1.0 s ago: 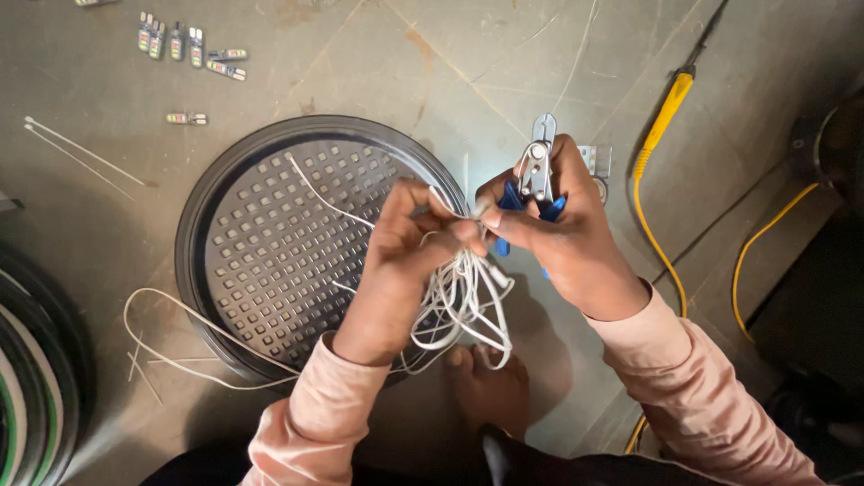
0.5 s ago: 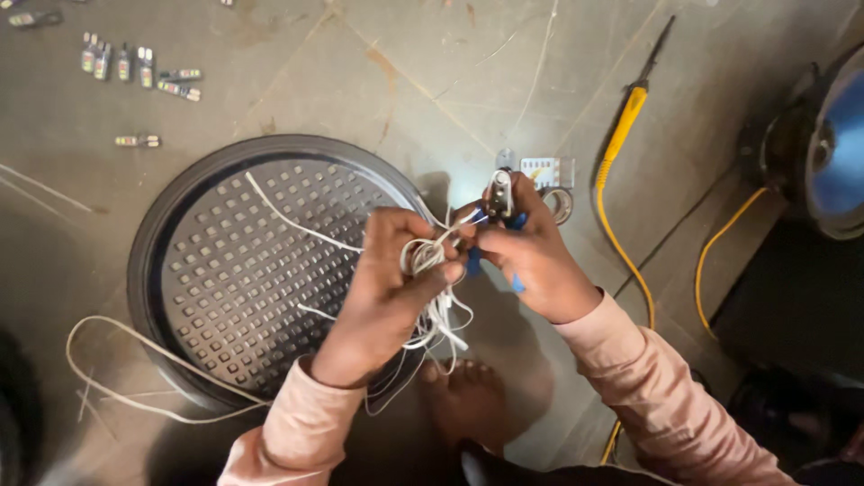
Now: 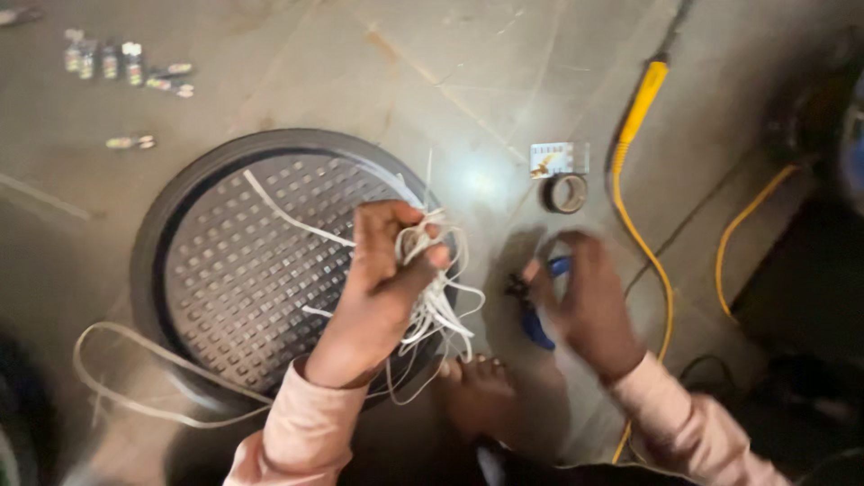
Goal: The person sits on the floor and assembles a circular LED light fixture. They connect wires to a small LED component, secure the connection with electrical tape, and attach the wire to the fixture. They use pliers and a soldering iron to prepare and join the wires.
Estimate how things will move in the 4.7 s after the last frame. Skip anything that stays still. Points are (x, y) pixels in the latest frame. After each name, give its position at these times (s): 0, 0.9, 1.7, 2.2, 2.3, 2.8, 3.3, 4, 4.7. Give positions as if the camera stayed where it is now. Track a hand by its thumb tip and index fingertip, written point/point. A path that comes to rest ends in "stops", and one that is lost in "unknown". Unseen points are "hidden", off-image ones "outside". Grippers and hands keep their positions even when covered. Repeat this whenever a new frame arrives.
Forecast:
yellow soldering iron: (652, 81) (593, 268) (542, 277) (542, 274) (543, 273) (622, 213) (714, 152) (763, 154) (686, 178)
bundle of white wire: (432, 281) (391, 280) (402, 276) (404, 275) (405, 274) (405, 282) (386, 285) (370, 270) (368, 284)
short white tie strip: (402, 186) (363, 191) (396, 208) (406, 205) (407, 205) (525, 92) (671, 48) (807, 50) (677, 70)
left hand: (442, 259)/(414, 224) (391, 237)/(355, 212) (406, 268)/(346, 196) (419, 255)/(377, 236) (419, 254)/(377, 235) (411, 259)/(375, 241) (379, 247)/(347, 224) (355, 240)/(326, 216) (341, 236)/(309, 214)
right hand: (537, 262)/(567, 241) (629, 308)/(639, 264) (578, 306)/(583, 263) (573, 305)/(582, 262) (575, 304)/(583, 261) (631, 252)/(651, 213) (731, 176)/(716, 192) (748, 196)/(741, 208) (699, 197)/(678, 208)

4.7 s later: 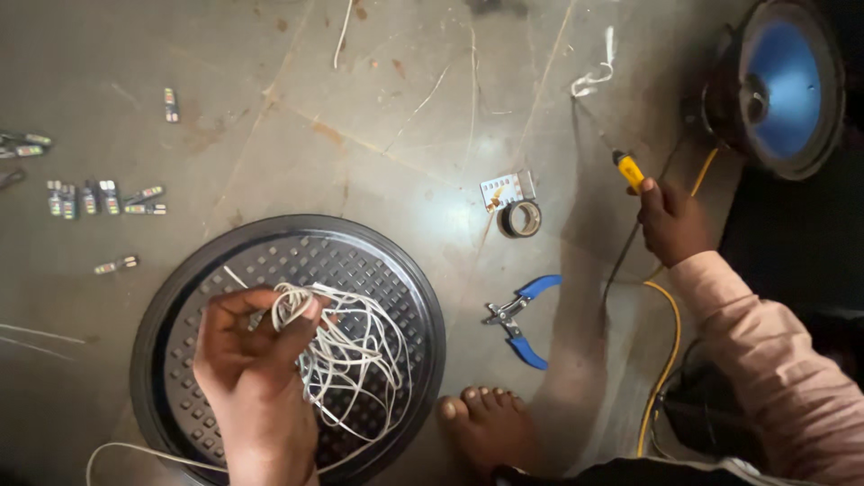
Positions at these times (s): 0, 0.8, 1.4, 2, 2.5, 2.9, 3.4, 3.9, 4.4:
yellow soldering iron: (629, 169) (607, 227) (654, 261) (599, 336) (652, 255) (646, 162) (602, 136) stops
bundle of white wire: (344, 344) (338, 347) (361, 371) (373, 357) (377, 364) (374, 346) (325, 371) (296, 352) (349, 397)
short white tie strip: (595, 74) (580, 108) (493, 165) (427, 287) (396, 272) (367, 276) (317, 261) (291, 129) outside
left hand: (309, 305)/(275, 292) (299, 314)/(267, 299) (359, 298)/(324, 273) (418, 315)/(388, 263) (389, 300)/(378, 286) (366, 286)/(349, 258) (301, 295)/(243, 262) (221, 306)/(221, 274) (322, 363)/(289, 331)
right hand: (647, 182)/(634, 196) (612, 248)/(612, 251) (686, 274)/(667, 274) (630, 325)/(594, 342) (687, 278)/(634, 285) (646, 177)/(634, 185) (505, 217)/(507, 200) outside (469, 342)/(434, 282)

